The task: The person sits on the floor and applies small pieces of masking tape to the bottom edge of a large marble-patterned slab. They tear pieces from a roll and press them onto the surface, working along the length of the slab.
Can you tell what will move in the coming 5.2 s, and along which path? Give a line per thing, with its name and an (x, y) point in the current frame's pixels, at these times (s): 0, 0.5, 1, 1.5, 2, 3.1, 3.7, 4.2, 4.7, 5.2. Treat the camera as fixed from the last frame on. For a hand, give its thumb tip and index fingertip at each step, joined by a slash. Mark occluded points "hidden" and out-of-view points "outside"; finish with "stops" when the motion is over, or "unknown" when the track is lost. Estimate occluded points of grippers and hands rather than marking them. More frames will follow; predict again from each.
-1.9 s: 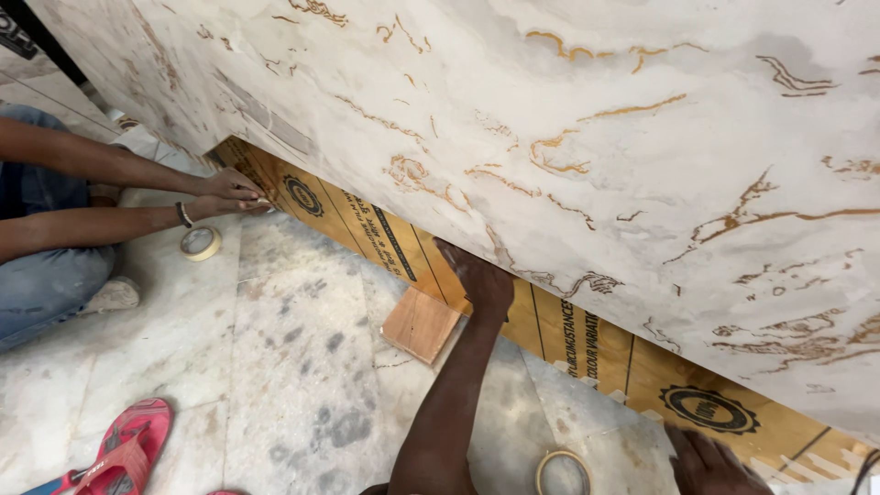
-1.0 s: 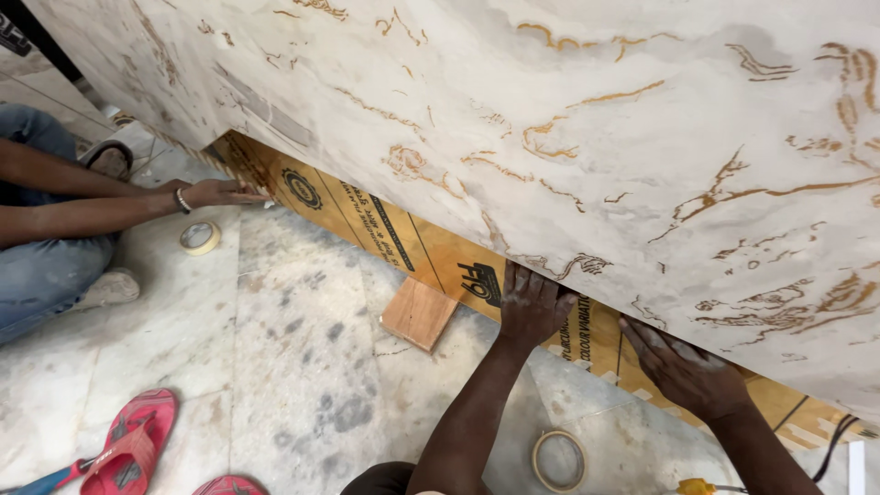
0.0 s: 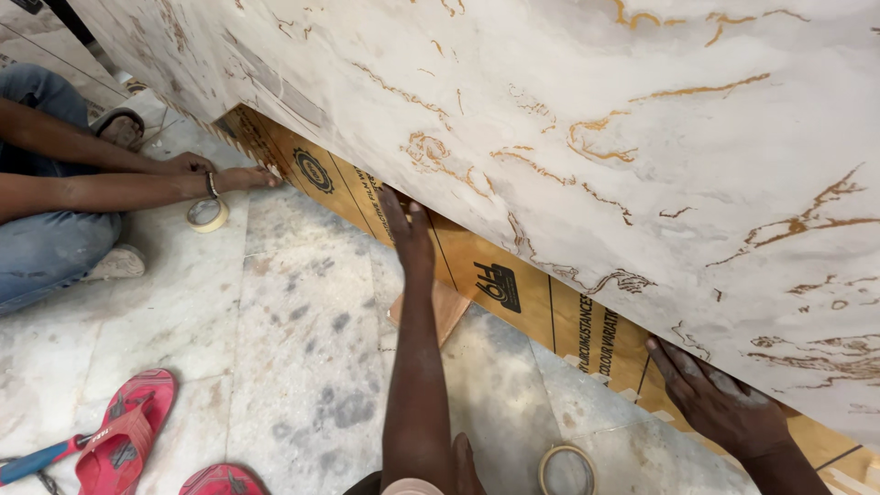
left hand: (416, 203)/(383, 187) (502, 254)/(455, 238) (644, 348)/(629, 306) (677, 394)/(702, 350) (670, 407)/(705, 364) (673, 409)/(693, 373) (673, 407)/(693, 375) (755, 414)/(803, 397) (771, 416)/(819, 407) (751, 423)/(833, 435)
right hand: (677, 380)/(655, 345) (664, 375)/(649, 339) (694, 381)/(695, 344) (760, 415)/(853, 430) (780, 416)/(843, 422) (824, 446)/(878, 430) (816, 433)/outside (804, 420)/(852, 415) (814, 427)/(850, 436) (833, 488)/outside

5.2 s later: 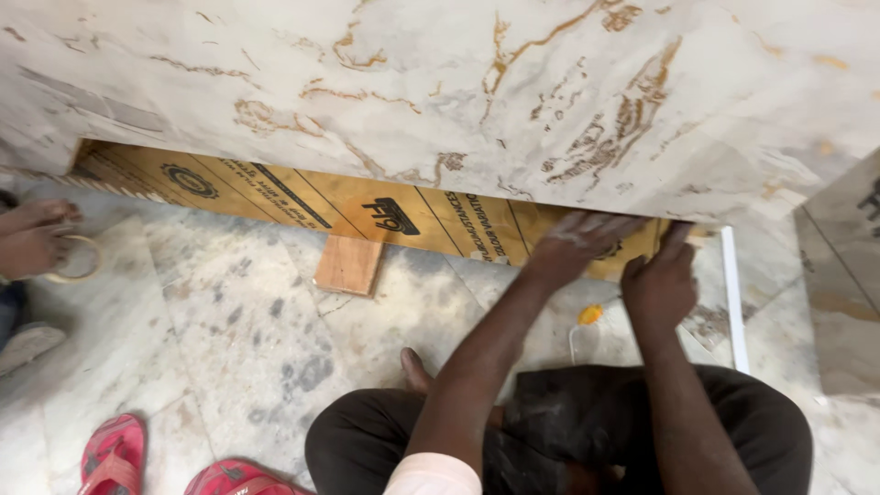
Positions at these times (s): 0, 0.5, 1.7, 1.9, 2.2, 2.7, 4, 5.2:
left hand: (593, 238)/(636, 218) (512, 261)/(507, 266) (456, 219)/(462, 222) (415, 213)/(396, 199) (435, 226)/(393, 202) (479, 241)/(432, 203) (479, 246)/(440, 200) (462, 244)/(431, 203)
right hand: (645, 255)/(685, 227) (563, 259)/(570, 265) (531, 232)/(527, 225) (494, 232)/(472, 208) (512, 233)/(477, 214) (511, 238)/(479, 218) (554, 257)/(530, 230) (566, 257)/(535, 233)

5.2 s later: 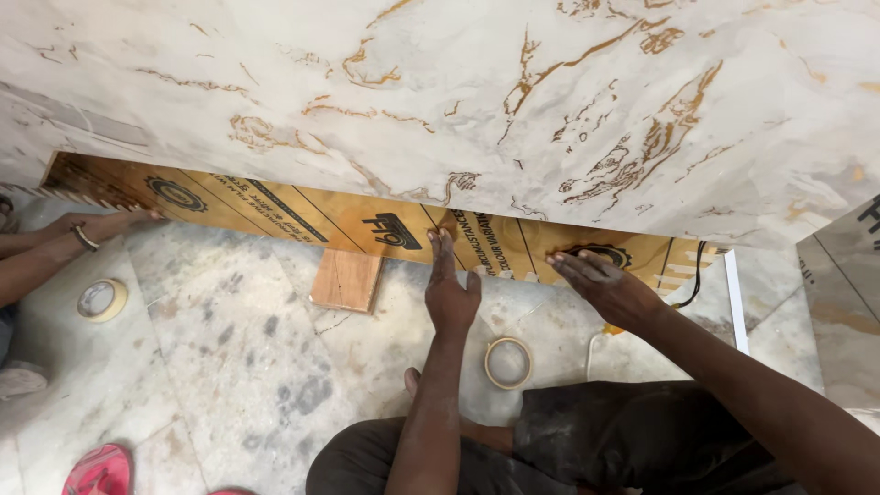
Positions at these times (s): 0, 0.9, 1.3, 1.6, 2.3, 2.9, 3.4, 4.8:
left hand: (473, 271)/(442, 229) (479, 273)/(441, 234) (485, 272)/(446, 231) (487, 273)/(445, 233) (488, 272)/(444, 234) (490, 272)/(446, 235) (489, 271)/(447, 233) (517, 310)/(548, 321)
right hand: (579, 287)/(548, 262) (554, 289)/(530, 258) (565, 301)/(542, 270) (569, 296)/(543, 266) (569, 299)/(543, 271) (545, 280)/(522, 249) (588, 284)/(580, 248) (545, 340)/(545, 308)

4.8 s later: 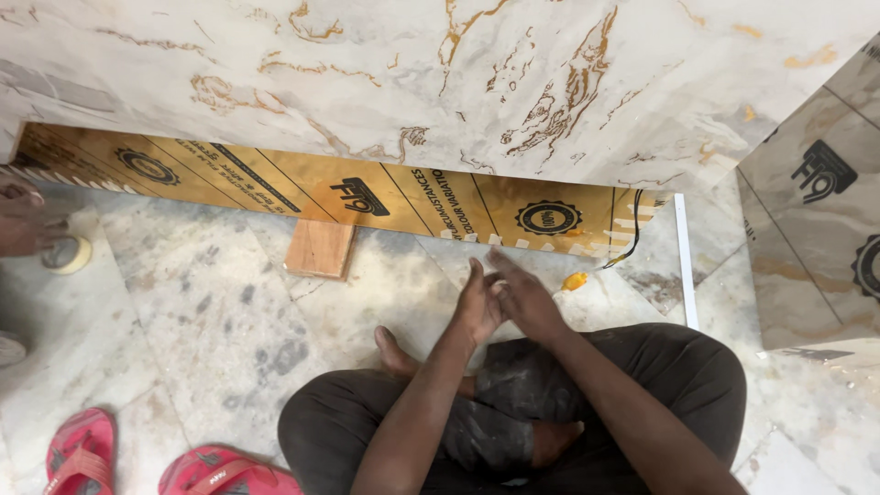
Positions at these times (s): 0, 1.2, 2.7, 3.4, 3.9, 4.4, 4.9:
masking tape roll: hidden (505, 272) (485, 268) (486, 260) (488, 262) (478, 270) (479, 270)
left hand: (478, 263)/(508, 273) (500, 281)/(498, 277) (463, 263)/(473, 261) (472, 259)/(469, 255) (476, 265)/(470, 261) (463, 260)/(453, 260) (467, 264)/(456, 247)
right hand: (498, 281)/(498, 252) (518, 248)/(507, 265) (499, 272)/(497, 258) (486, 278)/(497, 267) (481, 274)/(495, 257) (476, 285)/(478, 259) (477, 280)/(480, 257)

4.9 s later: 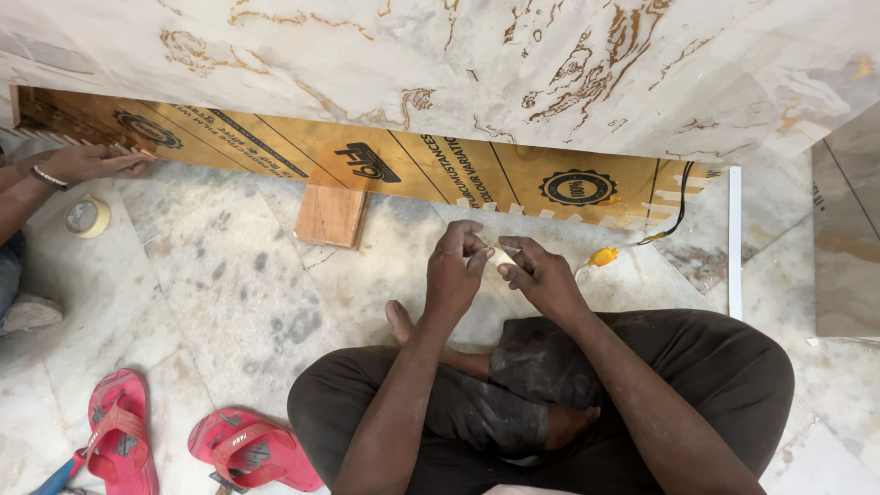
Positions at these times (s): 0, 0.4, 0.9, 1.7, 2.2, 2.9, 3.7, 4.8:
masking tape roll: (503, 260) (502, 259) (507, 259) (508, 260) (514, 254) (517, 262) (514, 269) (522, 312)
left hand: (491, 252)/(479, 233) (491, 258)/(485, 240) (491, 265)/(487, 251) (491, 266)/(483, 258) (494, 271)/(492, 263) (497, 269)/(494, 265) (498, 268)/(495, 263) (494, 256)/(492, 250)
right hand: (501, 269)/(506, 243) (499, 273)/(504, 246) (497, 277)/(510, 250) (500, 273)/(502, 249) (502, 269)/(511, 247) (516, 262)/(515, 255) stops

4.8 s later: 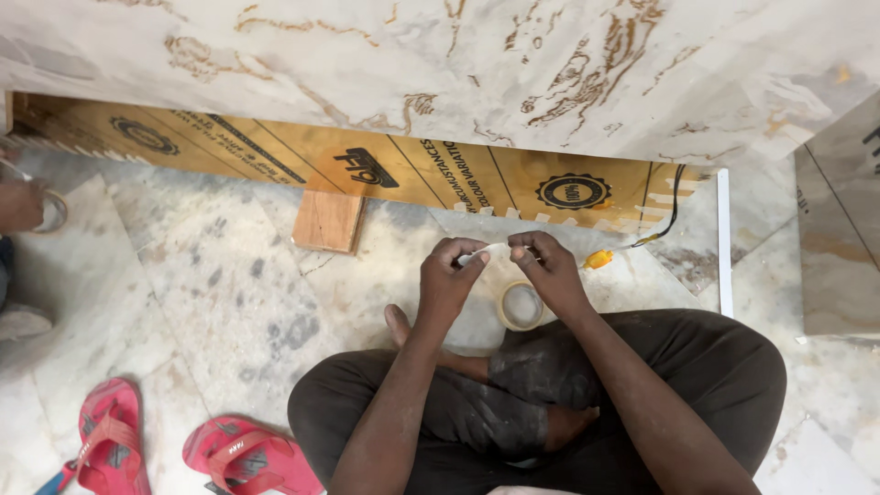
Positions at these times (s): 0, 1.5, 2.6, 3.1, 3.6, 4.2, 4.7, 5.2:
small piece of masking tape: (492, 250) (437, 230) (430, 218) (434, 206) (436, 207) (436, 211) (435, 208) hidden
left hand: (486, 255)/(485, 249) (432, 233)/(425, 222) (421, 208)/(418, 206) (421, 205)/(420, 200) (422, 206)/(422, 202) (421, 206)/(420, 202) (420, 204)/(419, 200) (433, 198)/(409, 200)
right hand: (511, 256)/(514, 245) (442, 237)/(444, 246) (435, 232)/(434, 238) (432, 221)/(428, 222) (427, 221)/(426, 223) (429, 222)/(428, 223) (424, 217)/(425, 221) (436, 209)/(427, 216)

